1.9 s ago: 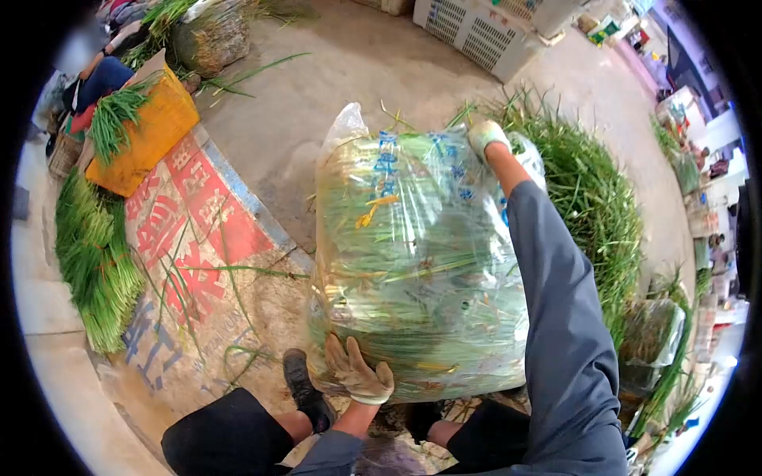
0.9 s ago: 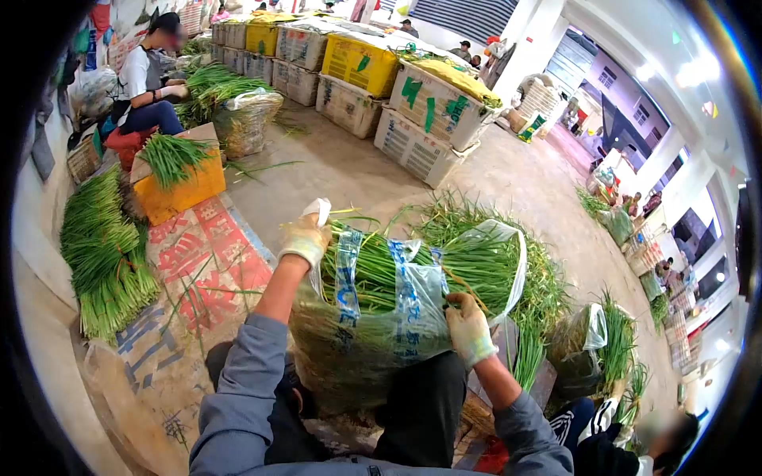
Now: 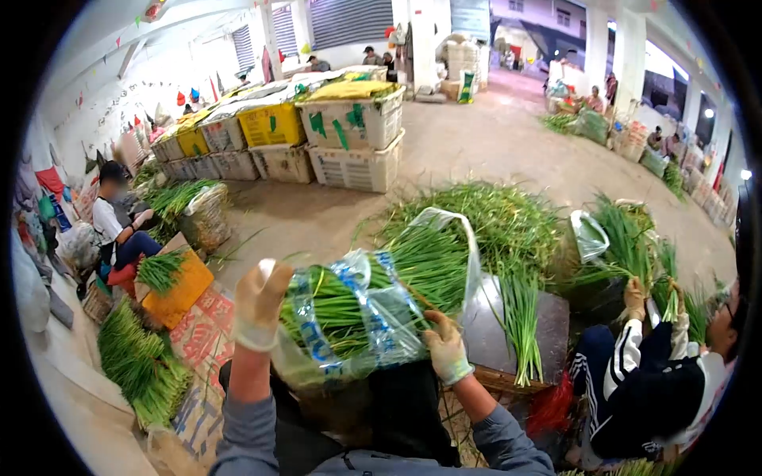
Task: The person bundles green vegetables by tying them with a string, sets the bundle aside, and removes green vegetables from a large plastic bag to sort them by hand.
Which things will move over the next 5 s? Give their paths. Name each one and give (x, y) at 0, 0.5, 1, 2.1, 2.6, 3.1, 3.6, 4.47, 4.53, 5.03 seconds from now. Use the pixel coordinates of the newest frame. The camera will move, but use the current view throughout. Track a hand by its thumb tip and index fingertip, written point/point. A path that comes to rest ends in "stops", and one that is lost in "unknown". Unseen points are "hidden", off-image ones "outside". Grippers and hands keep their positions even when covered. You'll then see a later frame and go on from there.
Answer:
large clear plastic bag of green vegetables: (371, 309) (358, 286) (314, 306) (380, 269) (333, 270) (320, 271) (342, 264) (362, 268) (365, 267) (374, 265)
strip of blue-printed packing tape: (310, 321) (310, 321) (310, 321) (310, 321) (332, 262) (377, 262) (346, 240) (400, 236) (402, 237) (574, 242)
left hand: (283, 271)/(285, 271) (255, 291)/(256, 297) (237, 392)/(249, 400) (255, 249)/(263, 256) (235, 254)/(247, 257) (229, 255)/(236, 253) (305, 234)/(303, 237) (348, 217)/(344, 215) (366, 223)/(360, 217) (374, 227)/(365, 226)
right hand: (428, 333)/(428, 316) (378, 321)/(386, 312) (344, 325)/(350, 319) (402, 315)/(400, 311) (297, 297)/(316, 291) (361, 271)/(363, 283) (321, 237)/(326, 235) (400, 248)/(405, 245) (405, 244)/(410, 242) (575, 254)/(574, 257)

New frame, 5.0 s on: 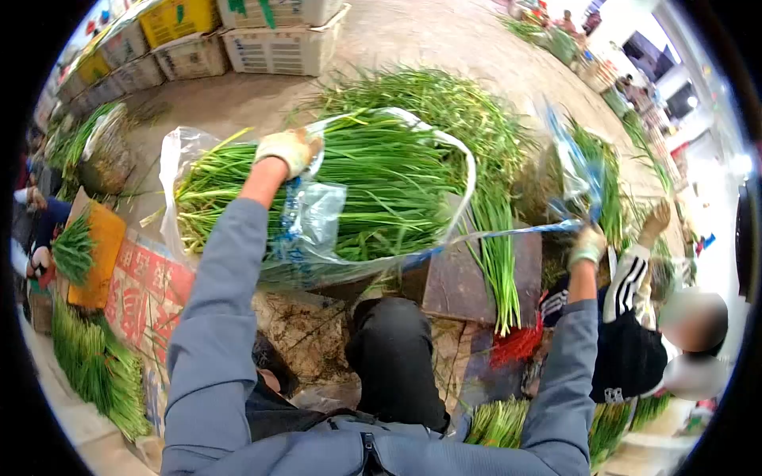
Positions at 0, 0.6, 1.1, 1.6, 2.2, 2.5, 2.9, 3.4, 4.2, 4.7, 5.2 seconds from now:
large clear plastic bag of green vegetables: (321, 196) (330, 201) (317, 200) (315, 202) (318, 205) (312, 201) (314, 203) (312, 198) (315, 203) (309, 202) (298, 209)
strip of blue-printed packing tape: (574, 184) (669, 45) (443, 104) (434, 69) (399, 95) (379, 101) (399, 105) (462, 74) (409, 98) stops
left hand: (319, 139)/(303, 135) (318, 153)/(303, 141) (319, 153)/(302, 138) (317, 153)/(302, 137) (317, 152)/(302, 137) (316, 153)/(301, 136) (314, 153)/(301, 137) (315, 154)/(302, 138) (318, 152)/(303, 138) (275, 133)/(276, 123) (284, 174)/(280, 181)
right hand: (586, 210)/(581, 210) (659, 50)/(660, 55) (465, 85)/(463, 78) (431, 38)/(445, 14) (413, 86)/(430, 78) (401, 102)/(409, 106) (419, 77)/(434, 90) (477, 88)/(484, 93) (454, 81)/(464, 63) (319, 189)/(336, 180) (314, 204)/(317, 201)

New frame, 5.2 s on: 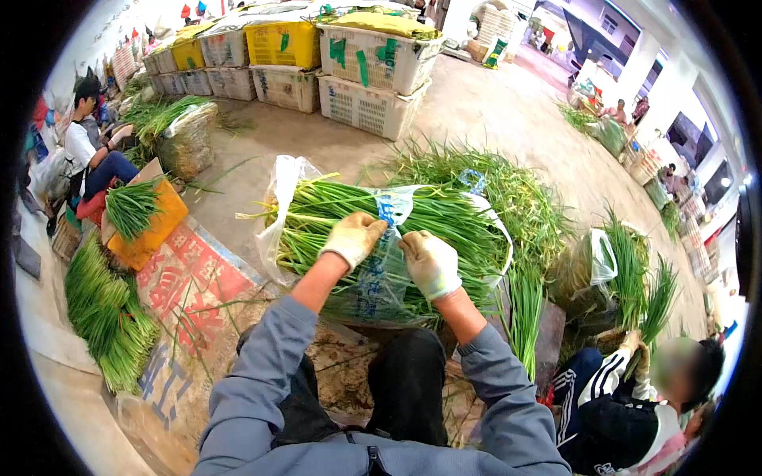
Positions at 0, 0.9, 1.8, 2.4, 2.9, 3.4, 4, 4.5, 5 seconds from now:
large clear plastic bag of green vegetables: (387, 248) (386, 246) (380, 244) (381, 244) (379, 241) (375, 250) (383, 265) stops
strip of blue-printed packing tape: (380, 244) (376, 248) (373, 248) (401, 249) (391, 196) (386, 192) (538, 148) (489, 176) (485, 175)
left hand: (382, 219)/(374, 223) (372, 220)/(384, 220) (366, 272)/(370, 272) (348, 247)/(347, 244) (406, 218)/(391, 225) (396, 228)/(404, 242) (392, 249)/(398, 268) stops
right hand: (402, 246)/(405, 244) (444, 238)/(459, 227) (375, 275)/(369, 272) (433, 276)/(428, 282) (405, 233)/(407, 228) (403, 219)/(399, 214) (547, 168)/(549, 165) (497, 176)/(503, 172) (496, 164)/(502, 163)

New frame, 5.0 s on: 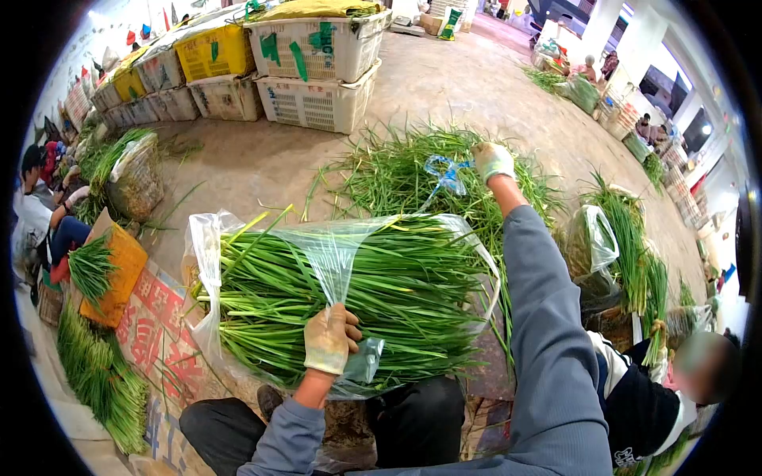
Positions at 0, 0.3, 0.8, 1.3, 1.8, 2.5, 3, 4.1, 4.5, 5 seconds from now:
large clear plastic bag of green vegetables: (339, 301) (342, 299) (341, 292) (335, 286) (344, 274) stops
strip of blue-printed packing tape: (452, 176) (445, 150) (432, 210) stops
small low stool: hidden hidden hidden hidden outside (346, 463) outside (348, 456) (348, 456) hidden
dark brown wooden box: (491, 363) (491, 363) (491, 363) (491, 363) (491, 363) (491, 363) (491, 363) (491, 363) (513, 354) (504, 340)
left hand: (339, 303)/(352, 321) (339, 303)/(352, 320) (338, 293)/(351, 312) (312, 284)/(315, 278) (209, 475)/(202, 468) outside (295, 457)/(291, 456) (266, 451)/(257, 443) (276, 435)/(265, 427) (171, 320)/(145, 300)
right hand: (466, 153)/(473, 151) (466, 139)/(475, 126) (473, 185)/(473, 179) (451, 302)/(471, 256) (469, 453)/(474, 443) outside outside (444, 456)/(441, 452) (471, 371)/(467, 371) (460, 358)/(460, 353)

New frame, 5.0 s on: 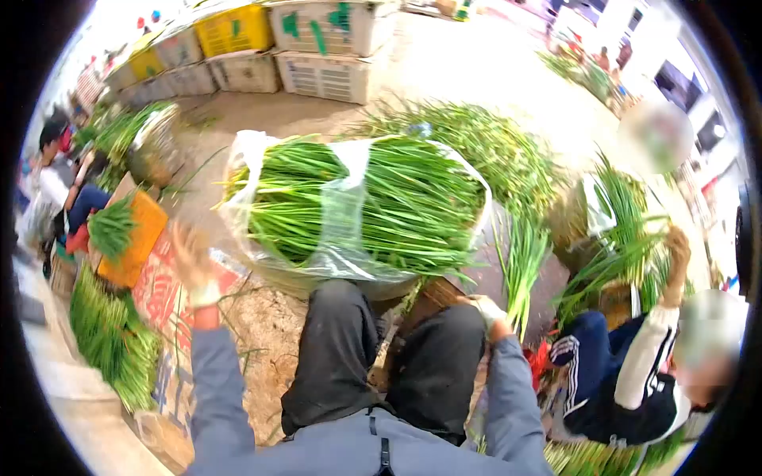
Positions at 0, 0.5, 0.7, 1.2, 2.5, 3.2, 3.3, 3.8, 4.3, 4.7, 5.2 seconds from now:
large clear plastic bag of green vegetables: (357, 214) (350, 205) (336, 208) (322, 209) (329, 214) (327, 208) (320, 210) (329, 211) (339, 204) (341, 209) (324, 216)
left hand: (204, 238)/(181, 223) (208, 195)/(219, 197) (170, 248)/(178, 254) (205, 340)/(212, 342) (216, 273)/(220, 276) (209, 271)/(193, 264) (197, 260)/(174, 244) (207, 207)/(209, 194) (253, 168)/(241, 144) (262, 188)/(250, 173) (253, 278)/(248, 262)
right hand: (460, 294)/(461, 293) (442, 217)/(442, 227) (438, 210)/(440, 210) (405, 188)/(409, 189) (308, 283)/(305, 275) (257, 256)/(247, 249) (252, 256)/(245, 249) (263, 262)/(255, 257) (265, 298)/(256, 274) (294, 310)/(294, 308) (288, 317)/(286, 317)

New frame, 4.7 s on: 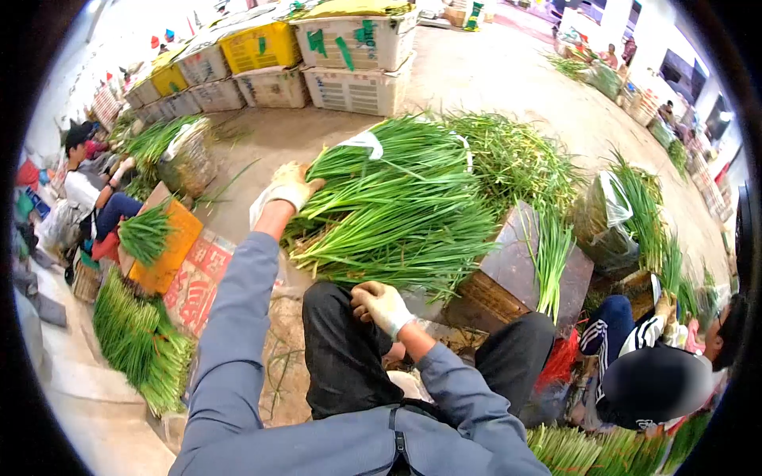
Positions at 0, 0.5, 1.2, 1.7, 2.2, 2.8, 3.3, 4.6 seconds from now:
large clear plastic bag of green vegetables: (387, 208) (369, 215) stops
handful of long green stalks: (375, 238) (369, 231) (382, 262) (387, 262) (388, 262) (397, 253) (398, 236) (360, 207)
left hand: (322, 184)/(308, 171) (317, 262)/(312, 248) (366, 296)/(358, 299) (378, 306)/(367, 301) (326, 241)/(318, 239) (319, 279)/(313, 273) (360, 271)/(349, 264) (359, 287)/(353, 276)
right hand: (355, 292)/(353, 292) (350, 299)/(345, 301) (381, 294)/(375, 296) (383, 294)/(381, 286) (376, 278)/(366, 277) (369, 282)/(367, 279) (362, 275)/(364, 268) (353, 270)/(360, 263)

